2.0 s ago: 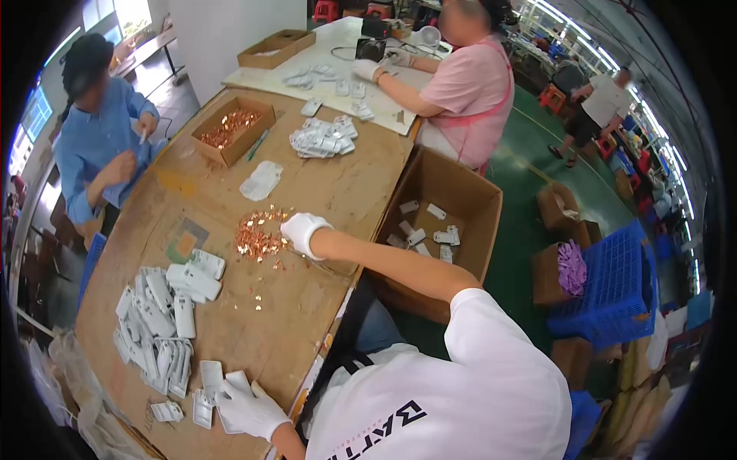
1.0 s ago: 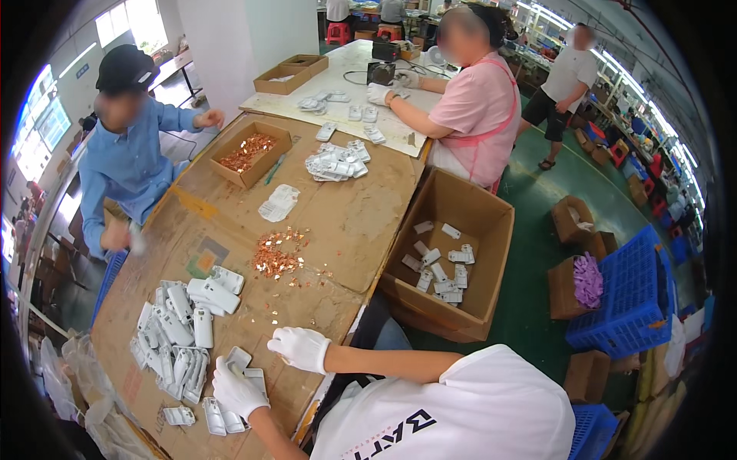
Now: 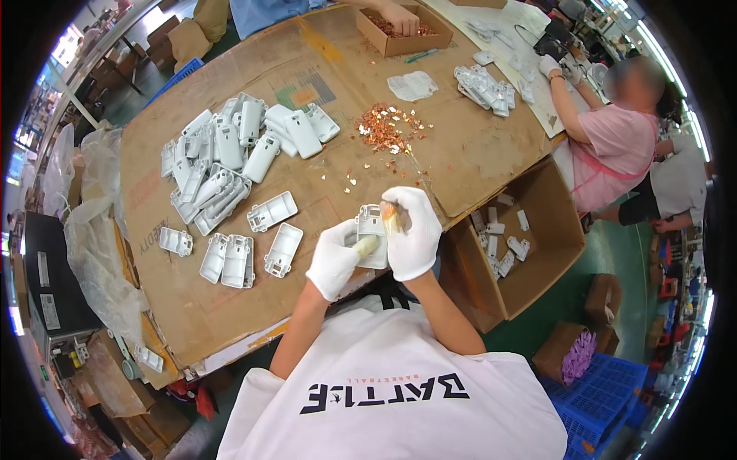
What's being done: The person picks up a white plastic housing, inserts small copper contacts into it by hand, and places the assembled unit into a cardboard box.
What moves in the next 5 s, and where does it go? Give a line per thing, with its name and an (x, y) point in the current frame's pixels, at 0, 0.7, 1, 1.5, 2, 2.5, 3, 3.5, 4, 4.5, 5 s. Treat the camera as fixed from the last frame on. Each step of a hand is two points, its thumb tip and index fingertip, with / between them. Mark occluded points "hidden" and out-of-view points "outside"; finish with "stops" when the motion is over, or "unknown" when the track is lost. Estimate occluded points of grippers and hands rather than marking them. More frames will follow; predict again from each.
white plastic housing: (372, 236) (355, 224) (363, 229) (360, 228) (351, 227) (407, 216) (424, 215) (401, 194) hidden hidden hidden
white plastic housing: (272, 212) (272, 212) (272, 212) (272, 212) (272, 212) (272, 212) (272, 212) (272, 212) (276, 205) (312, 196) hidden
left hand: (375, 241)/(377, 225) (366, 228)/(357, 206) (360, 237)/(358, 214) (356, 234)/(354, 211) (352, 224)/(352, 210) (408, 216)/(414, 207) (422, 210)/(424, 195) (400, 194)/(397, 173) (281, 230)/(284, 206) (295, 216)/(306, 193) (292, 189)/(300, 168)
right hand: (389, 213)/(391, 196) (367, 223)/(369, 209) (362, 222)/(364, 211) (358, 220)/(359, 211) (359, 227)/(360, 216) (417, 229)/(424, 218) (418, 241)/(437, 215) (403, 215)/(408, 196) (441, 118)/(437, 108) (413, 163)/(408, 157) (398, 157)/(399, 153)

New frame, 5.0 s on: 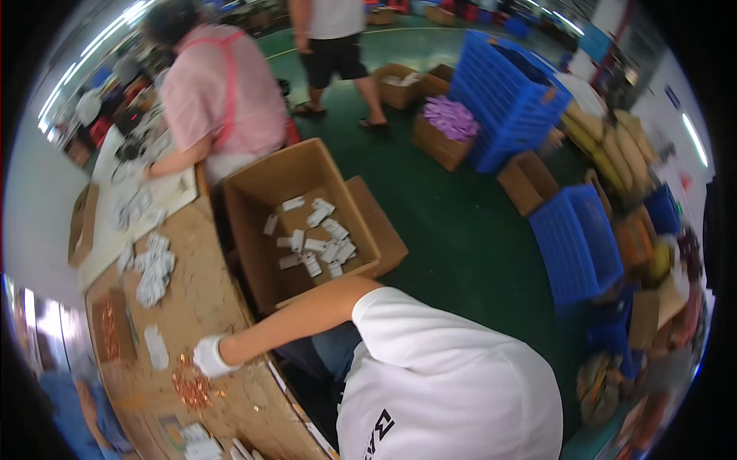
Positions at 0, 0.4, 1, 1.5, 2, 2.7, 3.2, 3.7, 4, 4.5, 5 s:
white plastic housing: hidden hidden hidden hidden (231, 434) (239, 425) (239, 416) (249, 407) (249, 409) (252, 418) (253, 418)
left hand: (248, 453)/(232, 442) (239, 431)/(229, 418) (236, 434)/(221, 430) (231, 429)/(229, 423) (234, 426)/(219, 422) (236, 422)/(226, 419) (241, 413)/(224, 409) (260, 412)/(228, 406) (258, 412)/(225, 407) (247, 420)/(235, 415) (246, 416)/(240, 414)
right hand: (218, 366)/(215, 363) (220, 362)/(216, 360) (220, 364)/(215, 359) (236, 427)/(230, 422) (233, 422)/(233, 417) (238, 418)/(236, 412) (237, 410)/(235, 406) (247, 407)/(239, 400) (245, 407)/(239, 404) (248, 409)/(242, 404) (261, 411)/(243, 405)

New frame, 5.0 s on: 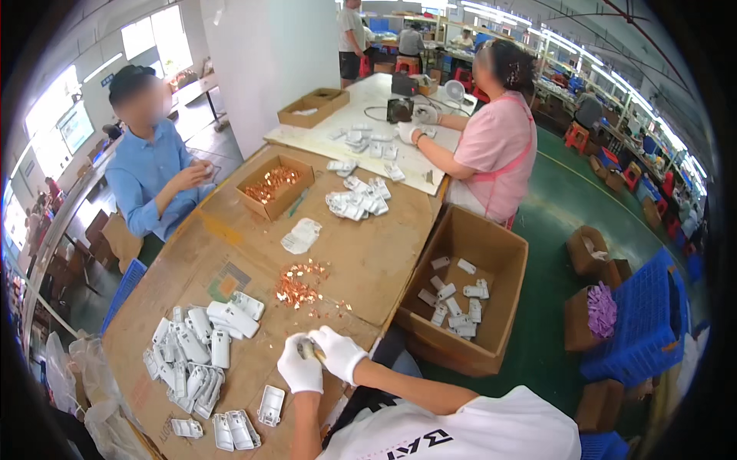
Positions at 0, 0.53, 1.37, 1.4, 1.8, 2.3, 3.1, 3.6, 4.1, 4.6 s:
white plastic housing: (309, 350) (352, 186) hidden hidden hidden hidden hidden hidden hidden hidden
white plastic housing: (271, 405) (271, 397) (288, 382) (289, 382) (285, 376) (290, 340) (296, 346) (300, 355) (305, 354) (307, 354)
left hand: (305, 343)/(304, 337) (285, 411)/(258, 394) (277, 383)/(254, 375) (274, 385)/(246, 379) (284, 376)/(260, 360) (292, 336)/(279, 327) (296, 350)/(285, 336) (295, 354)/(288, 338) (303, 353)/(289, 336) (297, 350)/(292, 343)
right hand: (317, 352)/(310, 335) (349, 195)/(349, 187) (318, 286)/(317, 285) (317, 286)/(317, 285) (322, 292)/(320, 285) (300, 332)/(290, 327) (293, 344)/(284, 330) (294, 348)/(284, 333) (295, 347)/(290, 337) (303, 348)/(301, 340)

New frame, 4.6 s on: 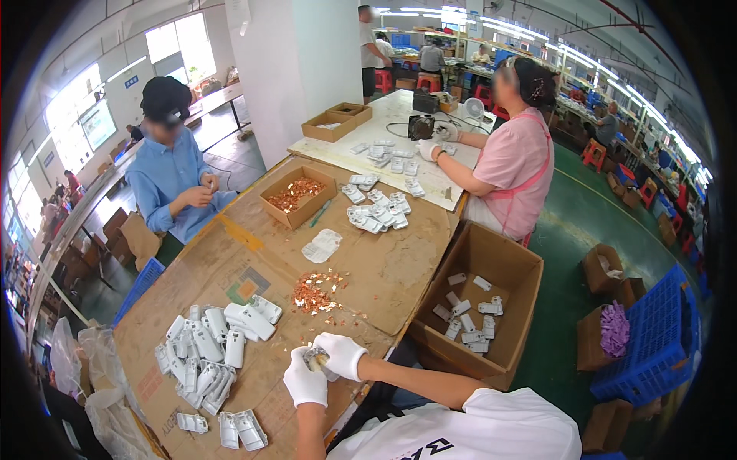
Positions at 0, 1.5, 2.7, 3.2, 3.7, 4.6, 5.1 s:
white plastic housing: (321, 362) (308, 352) (311, 382) (305, 379) (304, 374) hidden hidden
white plastic housing: (250, 430) (250, 430) (250, 430) (250, 430) (250, 430) (263, 416) (278, 405)
left hand: (311, 358)/(307, 351) (312, 353)/(305, 336) (316, 387)/(305, 368) (304, 382)/(299, 368) (301, 391)/(291, 375) (265, 423)/(247, 404) (298, 408)/(262, 392)
right hand: (317, 357)/(316, 349) (323, 371)/(309, 342) (327, 398)/(305, 376) (315, 397)/(302, 377) (317, 385)/(300, 368) (335, 278)/(337, 274) (338, 274)/(338, 273)

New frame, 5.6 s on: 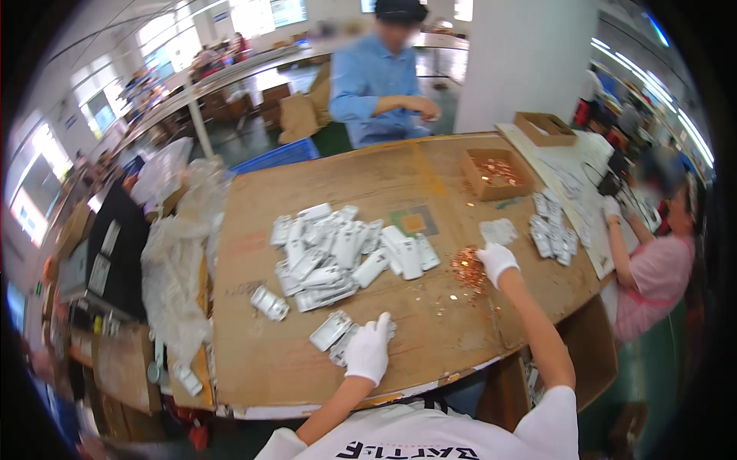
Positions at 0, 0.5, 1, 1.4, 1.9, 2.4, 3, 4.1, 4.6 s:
white plastic housing: (383, 331) (384, 344) (424, 317) (409, 316) (416, 294) (430, 286) (431, 302) (428, 336) (422, 329)
left hand: (379, 338)/(385, 316) (384, 342)/(385, 315) (422, 322)/(420, 297) (410, 319)/(409, 295) (410, 301)/(418, 282) (422, 290)/(428, 271) (427, 309)/(430, 285) (424, 330)/(427, 316) (417, 322)/(421, 314)
right hand: (487, 260)/(485, 260) (487, 265)/(485, 259) (433, 316)/(438, 306) (419, 311)/(420, 304) (428, 299)/(430, 292) (446, 292)/(448, 286) (439, 301)/(440, 292) (432, 329)/(432, 320) (426, 332)/(433, 310)

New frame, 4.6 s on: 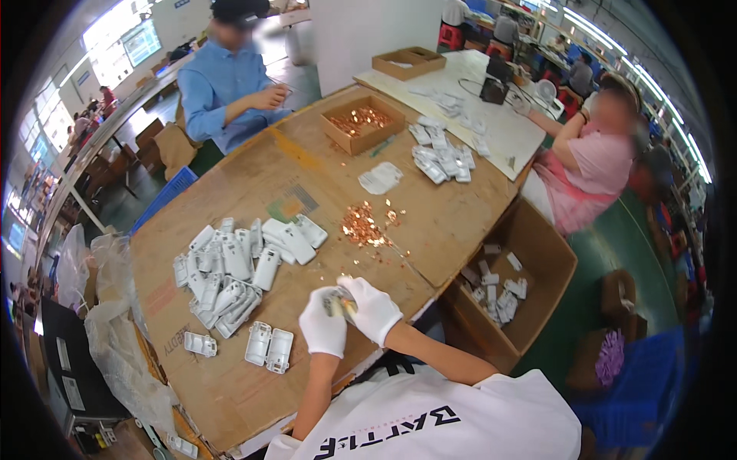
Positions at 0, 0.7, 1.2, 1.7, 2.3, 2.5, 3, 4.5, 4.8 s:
white plastic housing: (341, 304) (342, 292) (329, 287) (351, 287) (343, 290) (344, 295) (345, 300) (443, 147) (443, 147)
white plastic housing: (279, 351) (279, 351) (279, 351) (279, 351) (279, 351) (279, 351) (279, 351) (279, 351) (307, 324)
left hand: (333, 300)/(333, 290) (333, 290)/(328, 285) (327, 285)/(325, 279) (354, 298)/(336, 266) (333, 277)/(345, 278) (336, 277)/(347, 273) (334, 285)/(346, 278) (298, 355)/(274, 334) (314, 340)/(304, 319)
right hand: (346, 305)/(343, 281) (347, 306)/(342, 286) (346, 315)/(337, 295) (358, 311)/(343, 281) (350, 306)/(344, 289) (350, 308)/(342, 292) (351, 315)/(344, 303) (416, 189)/(415, 177) (395, 235)/(389, 232)

